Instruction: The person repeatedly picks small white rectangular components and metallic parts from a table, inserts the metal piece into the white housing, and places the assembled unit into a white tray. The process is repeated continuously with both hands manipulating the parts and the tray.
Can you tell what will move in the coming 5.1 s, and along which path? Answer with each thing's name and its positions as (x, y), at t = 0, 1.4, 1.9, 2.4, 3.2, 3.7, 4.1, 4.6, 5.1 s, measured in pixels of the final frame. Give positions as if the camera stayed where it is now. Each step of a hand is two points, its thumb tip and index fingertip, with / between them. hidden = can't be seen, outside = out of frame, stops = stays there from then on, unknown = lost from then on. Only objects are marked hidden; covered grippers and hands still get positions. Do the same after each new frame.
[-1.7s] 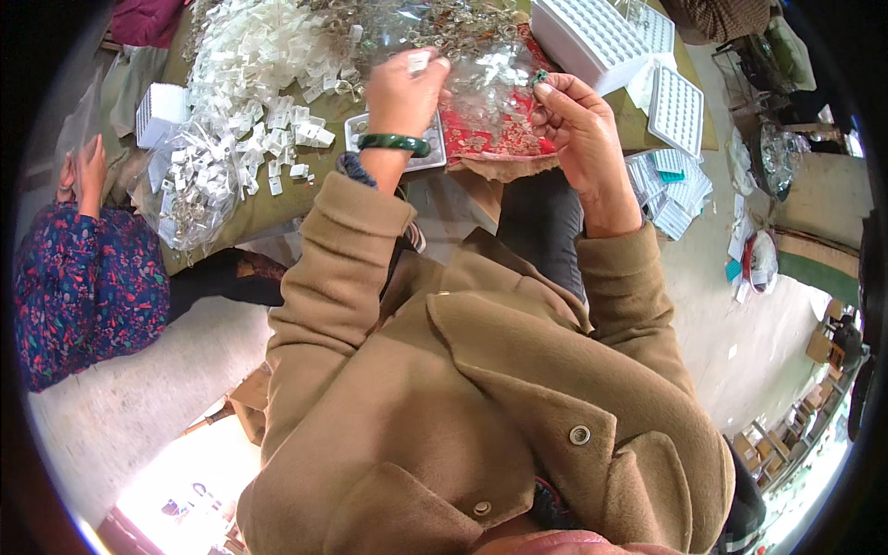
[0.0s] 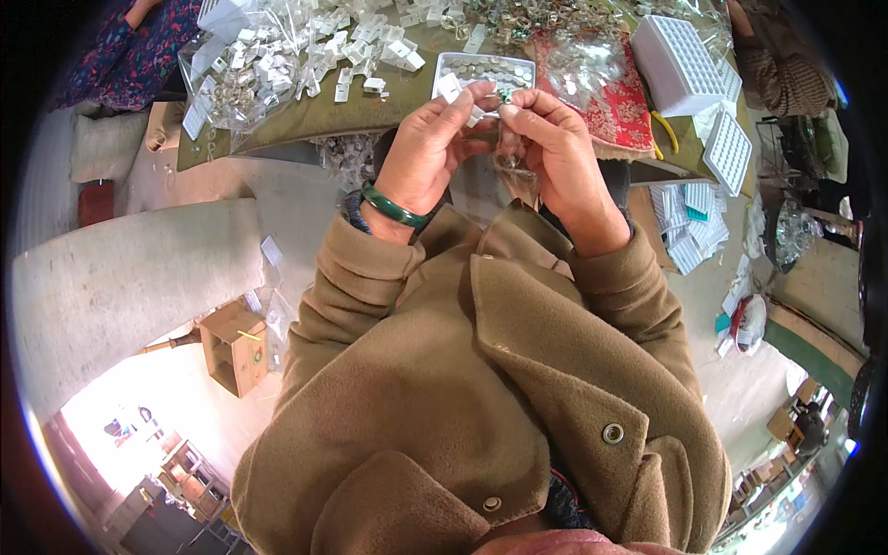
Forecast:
white plastic light housing with hinged lid: (451, 89) (476, 92) (446, 100) (439, 128) (478, 136) (446, 111) (440, 102) stops
small green and metal component: (504, 94) (483, 108) hidden hidden hidden hidden hidden hidden hidden
left hand: (464, 99)/(486, 93) (470, 106)/(479, 104) (431, 101)/(449, 97) (422, 128)/(444, 130) (474, 146)/(483, 142) (443, 125)/(454, 120) (437, 118)/(448, 113) (437, 119)/(450, 110) (437, 120)/(440, 105)
right hand: (512, 106)/(511, 108) (489, 120)/(489, 105) (485, 119)/(489, 107) (479, 149)/(479, 144) (505, 85)/(503, 83) (481, 84)/(478, 77) (476, 90)/(480, 84) (453, 113)/(453, 101) (452, 113)/(456, 103)

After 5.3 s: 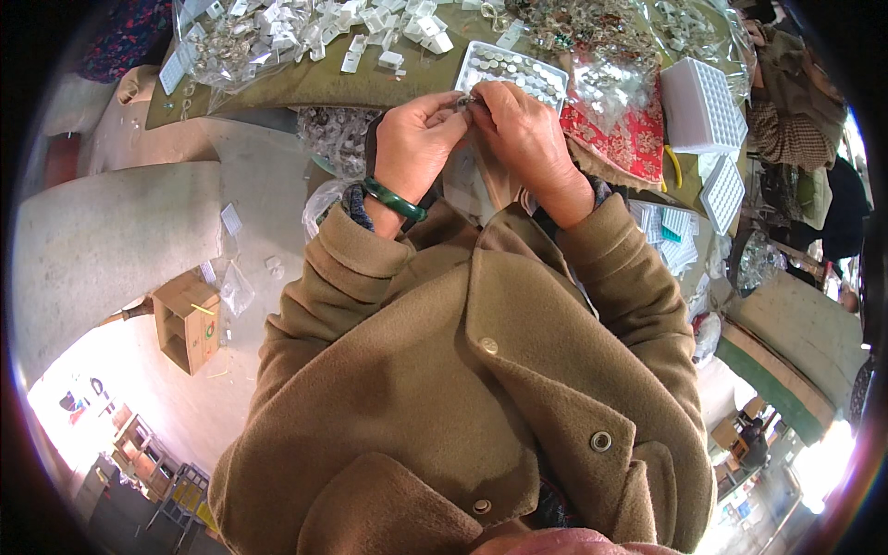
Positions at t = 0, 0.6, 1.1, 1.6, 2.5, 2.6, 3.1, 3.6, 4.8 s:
white plastic light housing with hinged lid: (463, 100) (468, 117) (439, 94) (450, 88) (476, 94) (479, 88) (488, 125) (507, 125) (530, 173)
left hand: (461, 111)/(463, 98) (464, 127)/(473, 116) (438, 104)/(446, 107) (447, 104)/(458, 102) (465, 115)/(470, 94) (464, 113)/(472, 95) (473, 124)/(492, 124) (484, 121)/(497, 121) (526, 168)/(530, 172)
right hand: (478, 107)/(484, 98) (485, 124)/(479, 118) (496, 79)/(489, 76) (484, 93)/(480, 82) (490, 102)/(493, 76) (489, 97)/(488, 68) (498, 116)/(473, 112) (522, 116)/(503, 115) (558, 179)/(556, 153)

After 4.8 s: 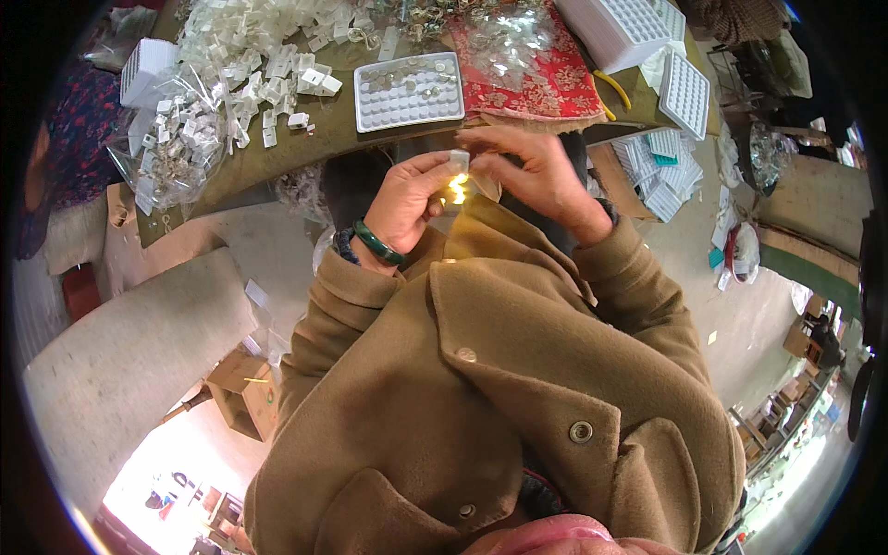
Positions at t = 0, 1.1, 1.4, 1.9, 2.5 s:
white plastic light housing with hinged lid: (459, 164) (455, 123) (446, 120) (433, 131) (392, 146)
small clear plastic tab: hidden (498, 70) (483, 90) (448, 122) hidden
left hand: (451, 162)/(461, 162) (428, 125)/(459, 125) (421, 122)/(439, 119) (420, 136)/(432, 125) (377, 151)/(400, 149)
right hand: (483, 158)/(470, 135) (523, 82)/(503, 69) (498, 91)/(479, 75) (460, 116)/(449, 101) (404, 130)/(398, 130)

